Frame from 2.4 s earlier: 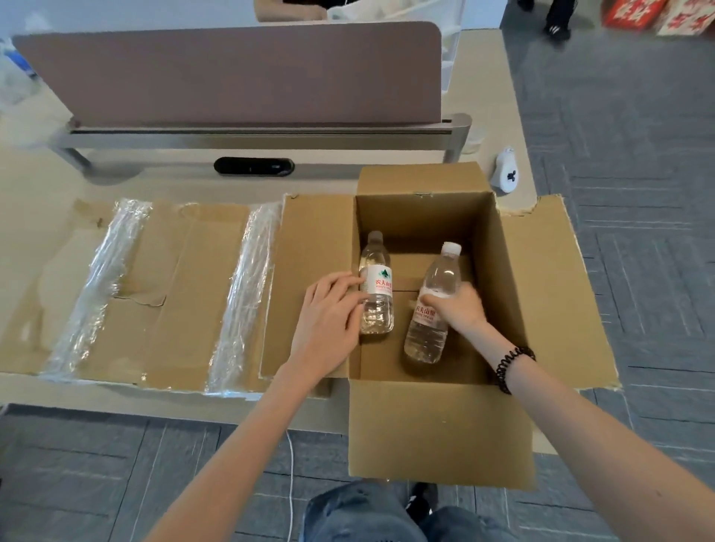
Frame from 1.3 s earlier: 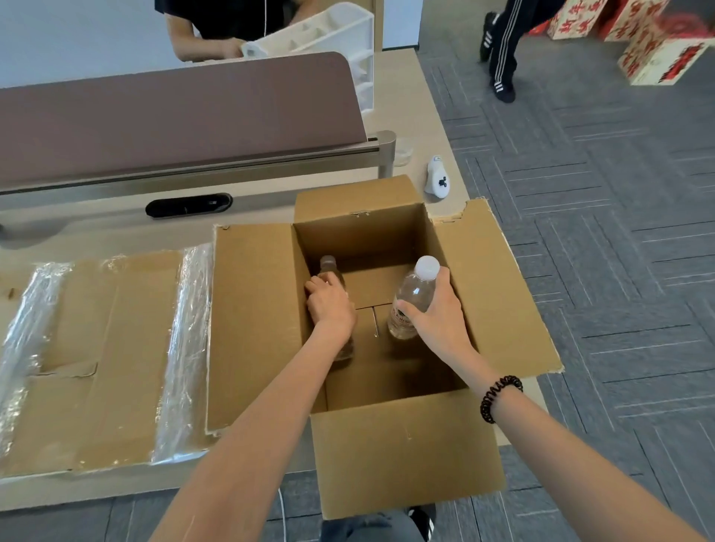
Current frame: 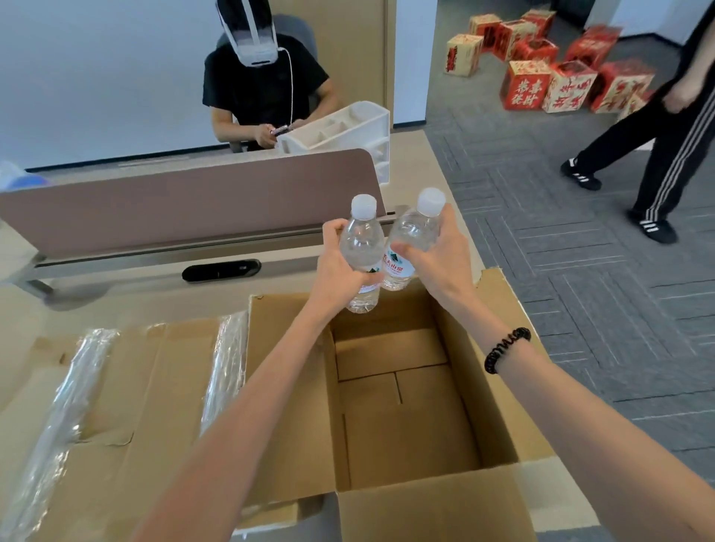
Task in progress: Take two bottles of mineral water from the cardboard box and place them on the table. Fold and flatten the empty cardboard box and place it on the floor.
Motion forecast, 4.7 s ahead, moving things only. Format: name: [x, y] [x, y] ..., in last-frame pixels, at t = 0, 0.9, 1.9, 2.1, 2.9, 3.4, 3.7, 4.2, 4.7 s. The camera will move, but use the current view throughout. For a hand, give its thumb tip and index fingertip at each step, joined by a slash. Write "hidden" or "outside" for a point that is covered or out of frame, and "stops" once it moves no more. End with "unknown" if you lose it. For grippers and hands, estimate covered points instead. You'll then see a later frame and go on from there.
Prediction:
clear water bottle with white cap: [362, 253] [364, 228] [365, 236] stops
clear water bottle with white cap: [411, 240] [398, 232] stops
small brown cardboard box: [408, 397] [408, 397] [408, 397] [408, 397] [408, 397] [376, 379] [371, 379] [376, 380] [378, 380]
yellow utility knife: hidden hidden hidden hidden hidden [609, 378] [609, 378] [606, 389] [677, 397]
left hand: [385, 276]/[353, 229] [381, 253]/[361, 223] [380, 258]/[355, 235] [374, 255]/[346, 235] [440, 322]/[436, 311] [502, 366]/[472, 338] [482, 367]/[467, 338] [484, 364]/[467, 335] [476, 369]/[475, 378]
right hand: [390, 243]/[420, 216] [385, 241]/[405, 219] [385, 250]/[406, 221] [400, 252]/[410, 230] [506, 318]/[501, 307] [526, 378]/[516, 371] [506, 397]/[488, 369] [517, 391]/[510, 390] [539, 390]/[539, 380]

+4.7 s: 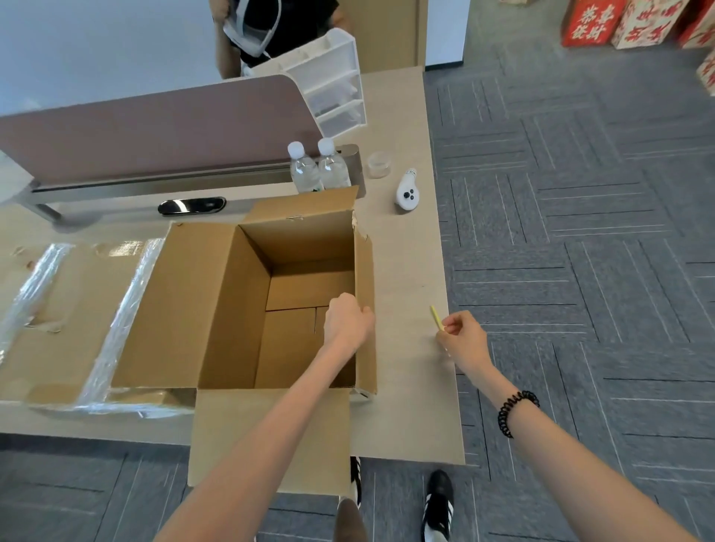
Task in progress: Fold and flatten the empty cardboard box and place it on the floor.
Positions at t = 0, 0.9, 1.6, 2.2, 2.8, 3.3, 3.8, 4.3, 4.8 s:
small brown cardboard box: [288, 310] [336, 287] [342, 291] [335, 312] [318, 322] [323, 322] stops
yellow utility knife: [438, 321] [479, 298] [454, 274] [342, 279] [205, 319] [175, 220] [177, 195] [166, 193] [123, 197]
left hand: [362, 304]/[359, 312] [309, 276]/[322, 280] [267, 293]/[294, 299] [228, 297]/[271, 308] [249, 304]/[225, 288] [275, 249]/[274, 225] [279, 249]/[279, 225] stops
right hand: [441, 335]/[443, 326] [437, 288]/[437, 289] [441, 276]/[444, 282] [406, 277]/[409, 281] [368, 295]/[360, 290] [323, 241]/[310, 237] [305, 226]/[306, 220] [303, 223]/[306, 221] [301, 236]/[297, 236]

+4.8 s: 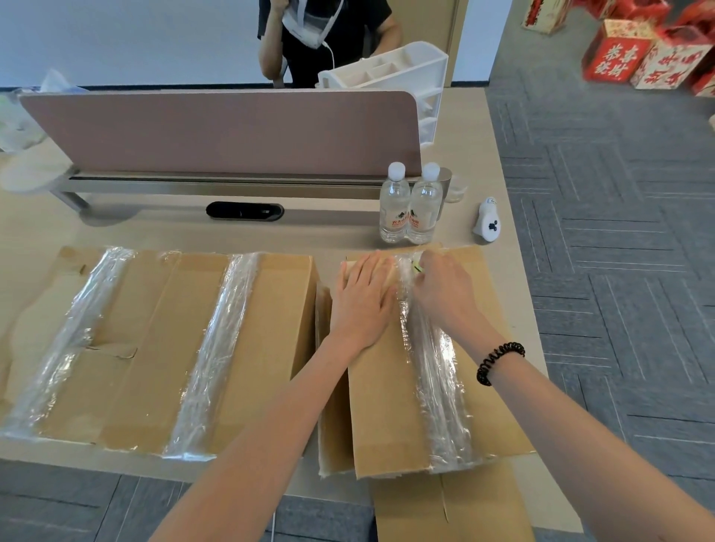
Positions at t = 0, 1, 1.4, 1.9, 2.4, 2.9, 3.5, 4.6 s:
yellow utility knife: [419, 268] [443, 362] [452, 405] [459, 428] [479, 489] [493, 527] [481, 495] [460, 500]
left hand: [391, 283]/[387, 258] [392, 283]/[387, 255] [400, 307]/[397, 272] [419, 411]/[415, 361] [417, 406]/[415, 362] [420, 418]/[416, 370] [420, 474]/[393, 403] [421, 457]/[408, 400]
right hand: [428, 274]/[426, 274] [455, 367]/[446, 359] [465, 410]/[458, 400] [467, 432]/[462, 416] [497, 508]/[486, 488] [503, 531]/[489, 527] [500, 508]/[482, 480] [465, 517]/[468, 495]

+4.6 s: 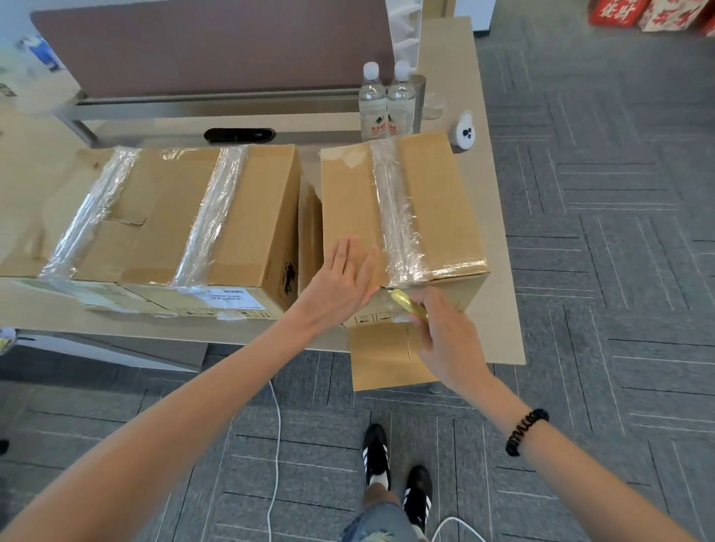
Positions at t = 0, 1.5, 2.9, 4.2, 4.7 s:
yellow utility knife: [409, 304] [441, 299] [436, 294] [472, 270] [450, 224]
left hand: [380, 281]/[371, 241] [381, 283]/[371, 245] [379, 281]/[370, 249] [376, 282]/[367, 252] [362, 223]/[359, 221]
right hand: [412, 313]/[417, 303] [443, 309]/[447, 301] [429, 299]/[438, 295] [467, 276]/[473, 281] [452, 228]/[456, 235]

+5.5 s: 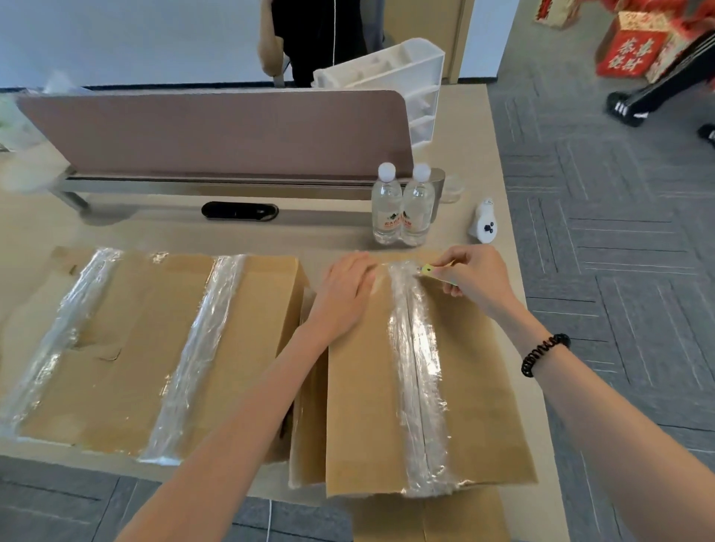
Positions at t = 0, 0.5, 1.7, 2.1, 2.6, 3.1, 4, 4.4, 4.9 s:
small brown cardboard box: [418, 374] [418, 374] [418, 374] [418, 374] [418, 374] [416, 361] [398, 364] [406, 367] [406, 367]
yellow utility knife: [436, 273] [425, 239] [400, 249] [425, 246] [424, 230] [421, 232] [415, 247] [456, 259] [525, 312]
left hand: [369, 272]/[376, 261] [379, 272]/[373, 265] [387, 270]/[374, 267] [385, 271]/[374, 268] [375, 261]/[373, 266] [332, 225]/[341, 247] [306, 274]/[310, 259] [365, 270]/[366, 256] [366, 270]/[366, 263]
right hand: [435, 270]/[434, 272] [429, 245]/[420, 234] [406, 248]/[400, 249] [430, 244]/[423, 245] [424, 236]/[419, 229] [427, 241]/[418, 229] [416, 253]/[424, 252] [469, 261]/[462, 259] [518, 321]/[530, 312]

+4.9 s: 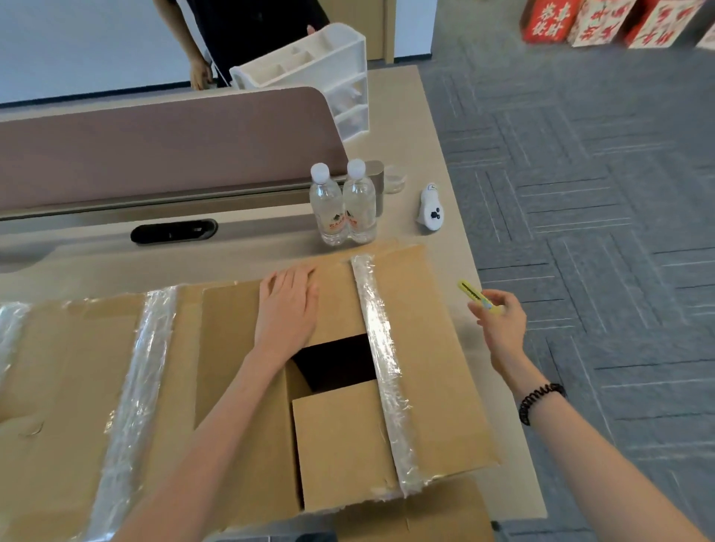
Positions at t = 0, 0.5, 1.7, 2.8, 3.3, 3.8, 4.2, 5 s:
small brown cardboard box: [363, 380] [363, 380] [369, 383] [378, 375] [379, 378] [378, 381] [373, 372] [382, 366]
yellow utility knife: [478, 296] [466, 333] hidden hidden [480, 352] hidden hidden hidden
left hand: [311, 282]/[312, 274] [311, 282]/[312, 275] [310, 284]/[311, 273] [314, 286]/[309, 271] [330, 296]/[311, 262] [307, 319]/[321, 279] [284, 243]/[257, 212] [317, 274]/[306, 244]
right hand: [472, 306]/[482, 296] [461, 340]/[467, 333] [423, 257]/[415, 216] [449, 284]/[442, 280] [422, 291]/[434, 290] [418, 295]/[426, 257] [415, 235]/[425, 224] [393, 263]/[399, 236]

